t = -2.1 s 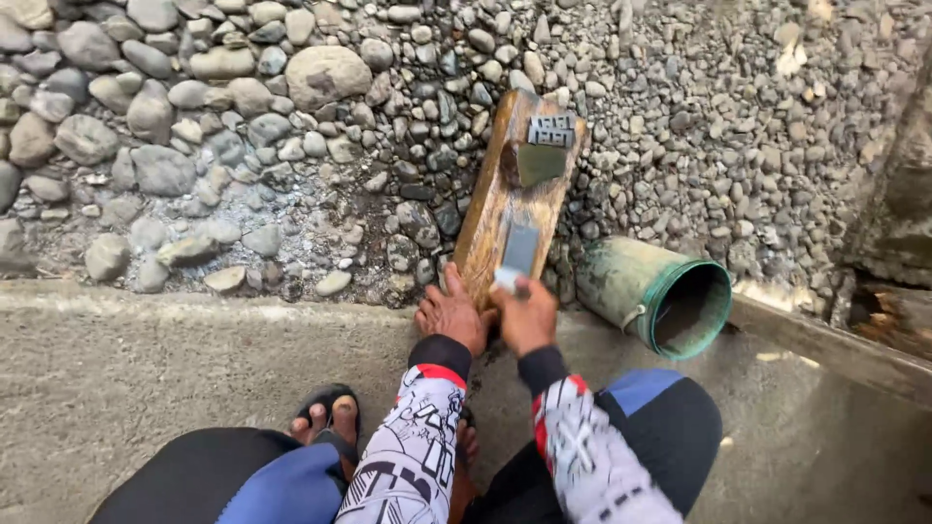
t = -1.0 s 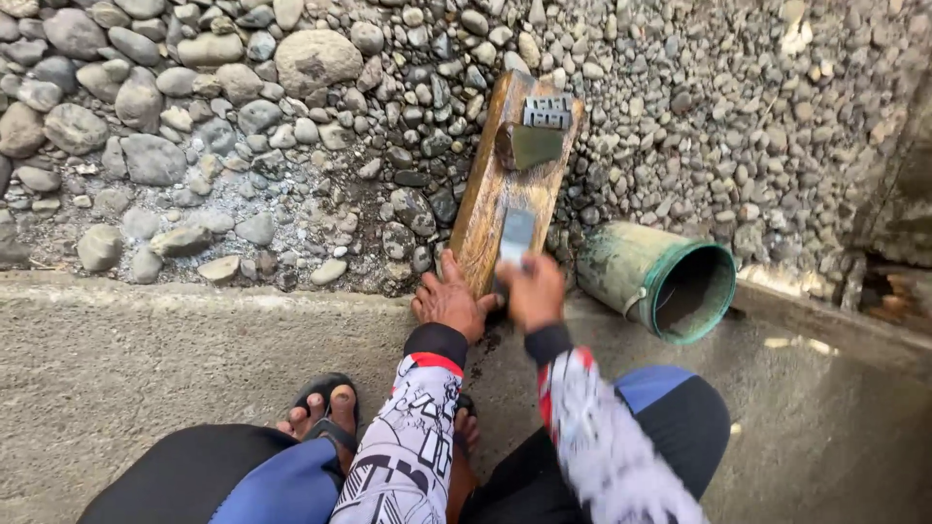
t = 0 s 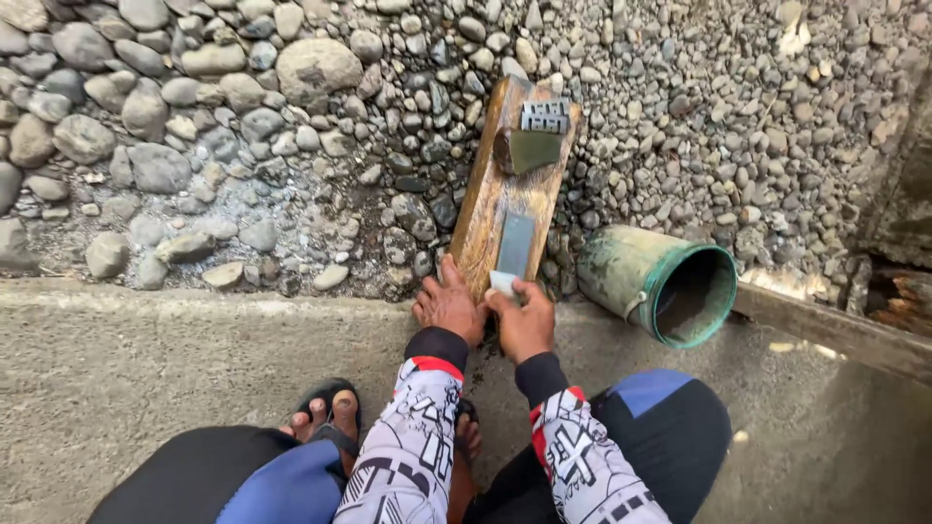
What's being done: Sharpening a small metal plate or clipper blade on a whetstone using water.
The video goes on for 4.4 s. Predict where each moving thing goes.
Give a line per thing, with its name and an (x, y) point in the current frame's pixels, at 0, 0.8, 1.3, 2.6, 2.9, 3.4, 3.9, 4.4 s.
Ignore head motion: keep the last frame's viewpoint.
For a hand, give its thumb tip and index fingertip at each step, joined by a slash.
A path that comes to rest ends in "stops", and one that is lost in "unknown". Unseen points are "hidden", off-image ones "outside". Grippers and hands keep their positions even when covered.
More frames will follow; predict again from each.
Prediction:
small flat metal blade: (504, 285) (511, 263) (518, 245) (524, 231) (517, 269) (523, 231) (506, 284) (522, 228)
right hand: (492, 293)/(510, 282) (499, 273)/(513, 263) (507, 256)/(518, 252) (509, 252)/(525, 251) (504, 273)/(521, 272) (510, 236)/(531, 233) (499, 287)/(519, 274) (510, 238)/(526, 236)

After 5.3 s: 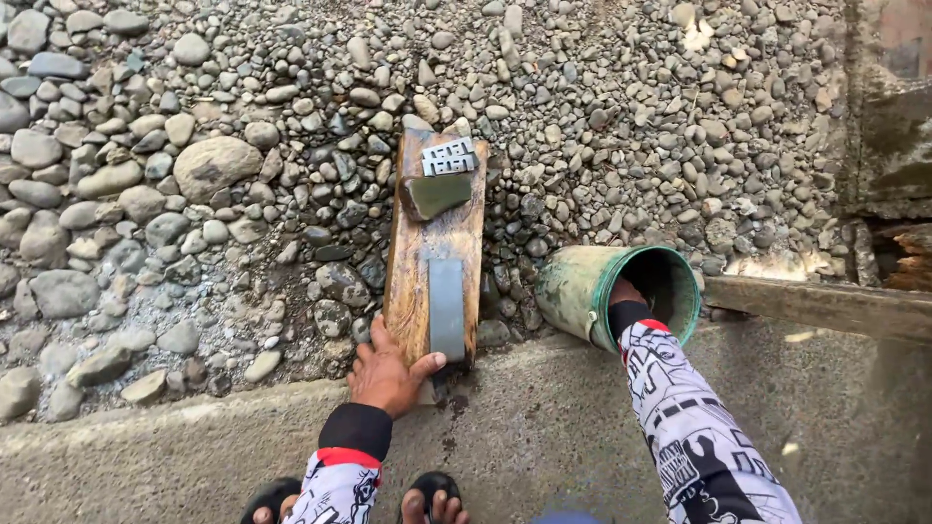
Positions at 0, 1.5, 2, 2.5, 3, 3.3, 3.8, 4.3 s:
small flat metal blade: hidden (525, 409) (506, 433) (500, 436) (493, 434) (493, 434) (478, 325) (453, 284)
left hand: (443, 360)/(371, 317) (517, 416)/(529, 400) (503, 406)/(501, 352) (495, 412)/(493, 347) (492, 417)/(501, 356) (490, 412)/(494, 352) (438, 344)/(395, 296) (449, 353)/(374, 305)
right hand: (617, 299)/(622, 297) (512, 412)/(504, 401) (503, 423)/(492, 409) (497, 426)/(484, 413) (487, 426)/(475, 417) (488, 426)/(474, 417) (487, 343)/(479, 316) (444, 302)/(455, 283)

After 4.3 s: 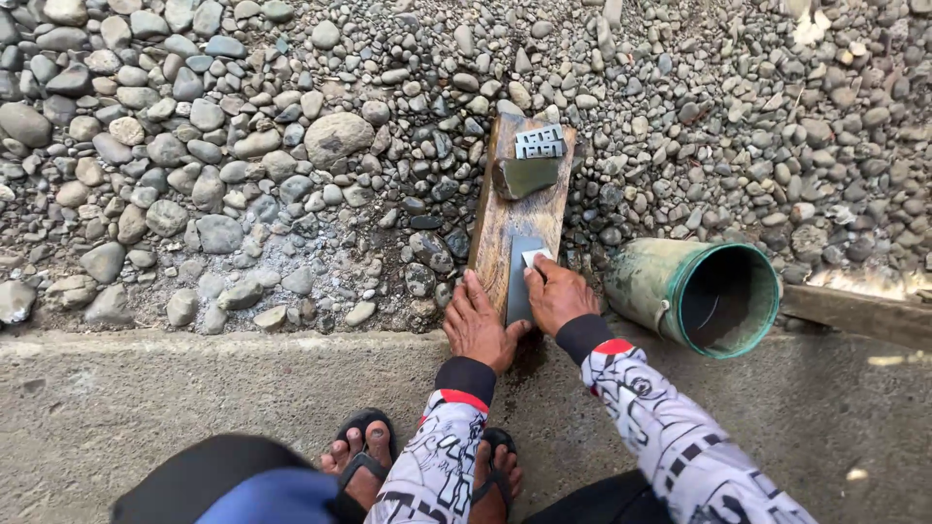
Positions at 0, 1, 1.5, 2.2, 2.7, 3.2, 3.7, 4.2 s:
small flat metal blade: (536, 262) (531, 256) (522, 299) (523, 286) (531, 267) (529, 259) (522, 299) (531, 252)
left hand: (524, 323)/(463, 274) (526, 326)/(464, 268) (514, 311)/(461, 265) (501, 305)/(466, 264) (521, 325)/(465, 267) (523, 325)/(465, 266) (512, 311)/(463, 264) (527, 329)/(467, 269)
right hand: (528, 276)/(537, 262) (521, 255)/(531, 256) (515, 301)/(524, 299) (522, 281)/(528, 290) (523, 273)/(531, 271) (519, 263)/(526, 261) (513, 307)/(524, 302) (528, 259)/(532, 251)

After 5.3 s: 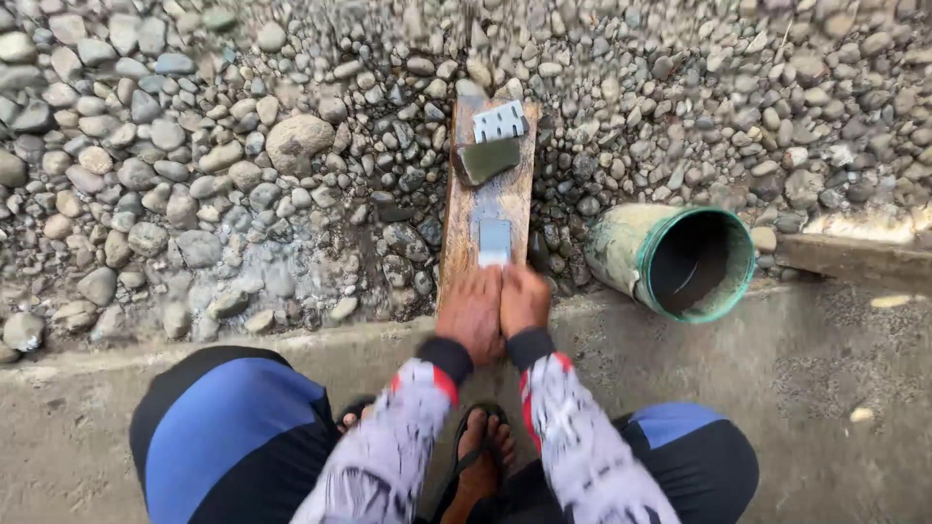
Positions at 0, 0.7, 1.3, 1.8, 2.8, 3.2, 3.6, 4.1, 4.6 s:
small flat metal blade: (494, 262) (492, 281) (496, 243) (493, 274) (493, 258) (491, 274) (494, 274) (495, 241) (495, 243)
left hand: (504, 330)/(489, 266) (504, 346)/(491, 280) (509, 307)/(498, 243) (505, 338)/(491, 271) (503, 319)/(493, 258) (497, 329)/(490, 268) (501, 339)/(492, 276) (514, 310)/(494, 236) (498, 300)/(494, 260)
right hand: (507, 271)/(504, 268) (506, 285)/(504, 279) (511, 259)/(510, 250) (508, 276)/(507, 267) (508, 278)/(507, 270) (504, 279)/(501, 271) (507, 281)/(505, 274) (506, 249)/(506, 241) (508, 259)/(504, 253)

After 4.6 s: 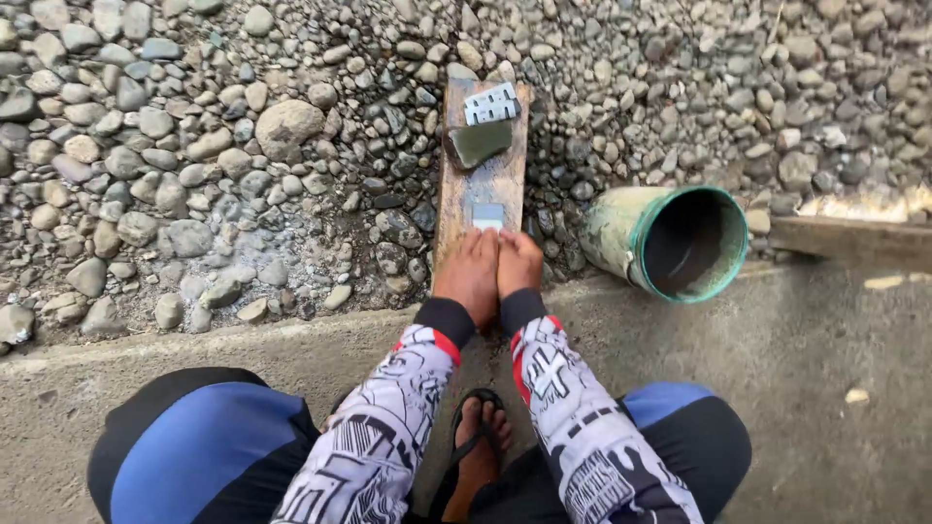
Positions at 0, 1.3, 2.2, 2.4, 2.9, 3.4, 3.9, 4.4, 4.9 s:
small flat metal blade: (488, 227) (481, 266) (483, 259) (485, 255) (491, 247) (488, 231) (492, 262) (498, 223) (494, 250)
left hand: (492, 283)/(487, 244) (487, 311)/(479, 267) (498, 320)/(482, 257) (495, 326)/(484, 259) (496, 312)/(486, 249) (501, 294)/(489, 237) (503, 322)/(490, 258) (510, 284)/(497, 224) (503, 297)/(492, 242)
right hand: (501, 244)/(498, 238) (497, 281)/(496, 273) (498, 267)/(497, 263) (501, 270)/(500, 264) (505, 259)/(507, 256) (505, 250)/(506, 245) (506, 275)/(506, 269) (512, 237)/(514, 236) (510, 264)/(508, 261)

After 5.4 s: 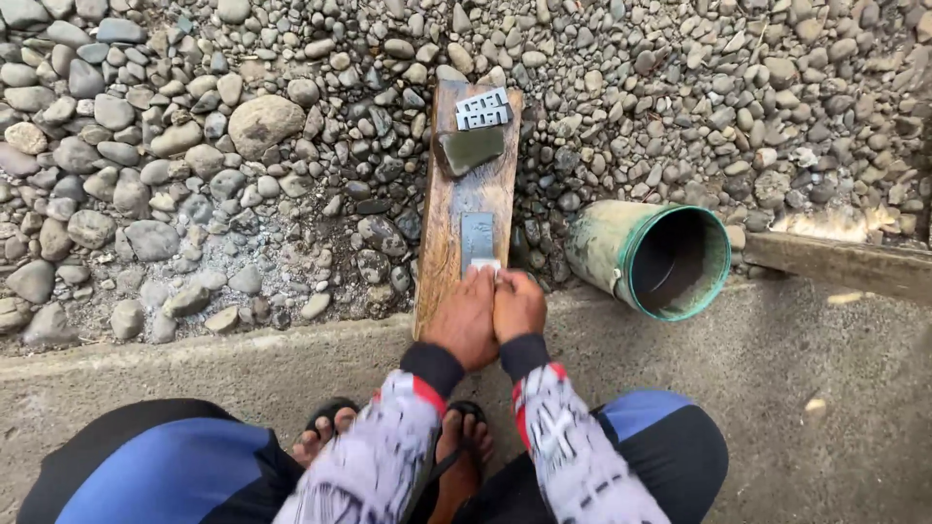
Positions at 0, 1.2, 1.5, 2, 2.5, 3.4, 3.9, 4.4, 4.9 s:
small flat metal blade: (486, 266) (488, 229) (483, 239) (477, 257) (480, 258) (471, 233) (477, 258) (483, 232) (504, 200)
left hand: (503, 327)/(484, 267) (501, 289)/(486, 228) (489, 302)/(479, 244) (490, 308)/(476, 254) (492, 320)/(474, 257) (477, 289)/(465, 231) (481, 325)/(473, 257) (493, 295)/(480, 233) (493, 270)/(464, 181)
right hand: (499, 277)/(498, 275) (499, 243)/(498, 240) (494, 253)/(494, 248) (491, 273)/(491, 267) (494, 268)/(494, 263) (483, 248)/(480, 240) (491, 271)/(491, 264) (494, 242)/(495, 238) (518, 206)/(521, 200)

